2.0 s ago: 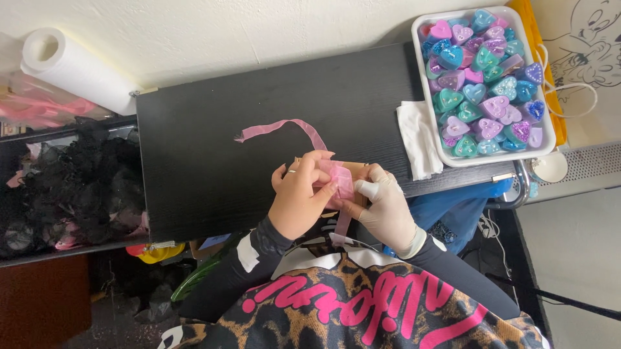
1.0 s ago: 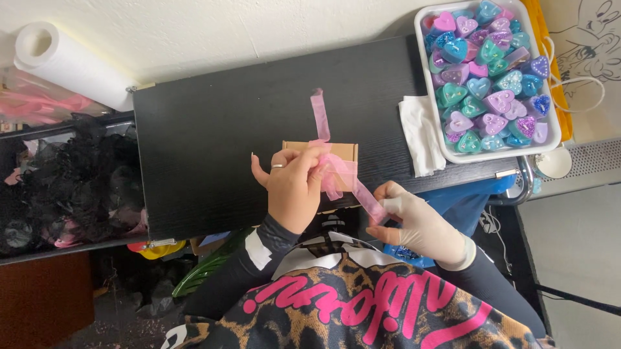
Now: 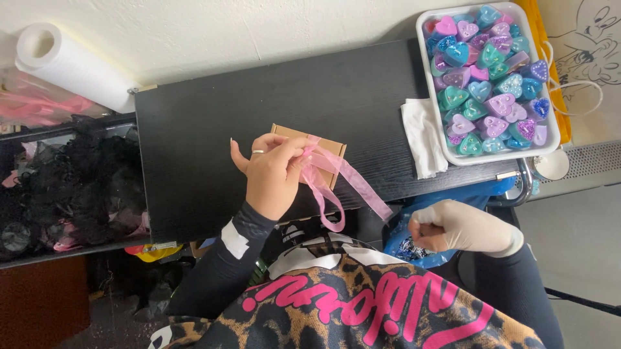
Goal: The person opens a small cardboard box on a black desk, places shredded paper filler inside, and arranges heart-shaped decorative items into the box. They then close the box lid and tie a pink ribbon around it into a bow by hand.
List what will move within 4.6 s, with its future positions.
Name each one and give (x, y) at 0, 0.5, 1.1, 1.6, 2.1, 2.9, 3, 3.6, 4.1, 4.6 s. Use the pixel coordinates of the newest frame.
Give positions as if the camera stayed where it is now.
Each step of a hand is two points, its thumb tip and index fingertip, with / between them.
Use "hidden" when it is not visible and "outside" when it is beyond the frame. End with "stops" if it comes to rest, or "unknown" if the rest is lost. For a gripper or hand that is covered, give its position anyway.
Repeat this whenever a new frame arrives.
small brown cardboard box: (305, 156) (327, 175) (329, 181) (332, 177) (331, 183) (329, 179) (333, 180) stops
sheer pink ribbon: (316, 163) (326, 195) (327, 189) (330, 182) (329, 184) (329, 178) (332, 181) stops
left hand: (306, 156)/(313, 146) (340, 179)/(356, 168) (325, 204)/(298, 188) (272, 194)/(275, 203) (292, 195)/(268, 174) (311, 187)/(297, 204) (308, 186)/(295, 205) (298, 193)/(286, 212) (324, 214)/(324, 223) (329, 192)/(347, 183)
right hand: (418, 246)/(419, 242) (340, 210)/(361, 181) (348, 191)/(349, 190) (360, 189)/(367, 193) (363, 179)/(358, 171) (360, 175)/(355, 169) (356, 181)/(356, 169) (364, 192)/(354, 190) (361, 191)/(348, 186) (360, 187)/(349, 182)

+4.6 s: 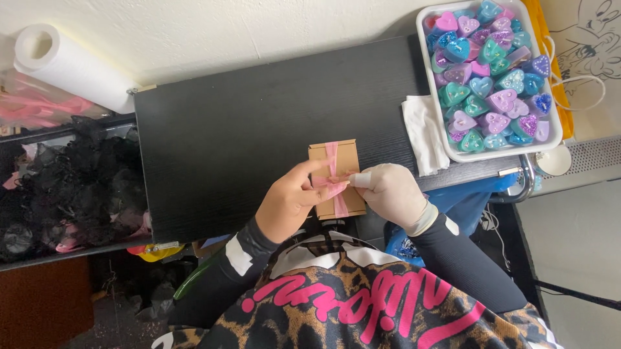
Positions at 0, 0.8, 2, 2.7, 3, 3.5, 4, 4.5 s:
small brown cardboard box: (337, 179) (339, 175) (344, 171) (355, 185) (353, 185) (352, 185) (355, 191) (349, 194)
sheer pink ribbon: (334, 183) (341, 178) (344, 175) (355, 190) (356, 187) (353, 189) (354, 192) (350, 198)
left hand: (329, 193)/(347, 184) (337, 186)/(353, 172) (352, 187)/(355, 167) (354, 190)/(360, 187) (357, 187)/(356, 173) (356, 192)/(353, 171) (355, 194)/(357, 162) (353, 198)/(355, 159)
right hand: (360, 187)/(349, 181) (360, 180)/(348, 150) (333, 208)/(342, 188) (364, 181)/(381, 172) (360, 183)/(381, 172) (364, 197)/(366, 188) (362, 195)/(369, 190) (363, 200)/(369, 194)

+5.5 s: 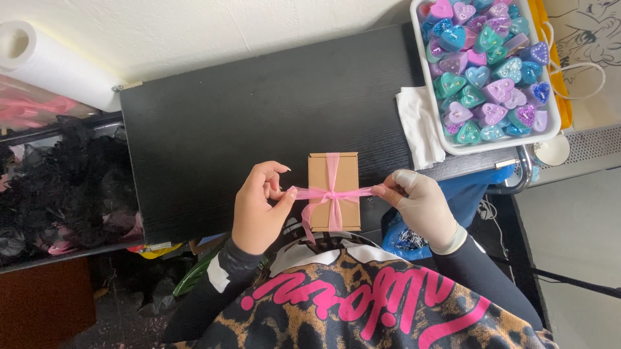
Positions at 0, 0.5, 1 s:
left hand: (293, 192)/(285, 170) (304, 196)/(299, 171) (297, 196)/(291, 174)
right hand: (375, 191)/(384, 192) (367, 195)/(375, 190) (403, 159)/(396, 166)

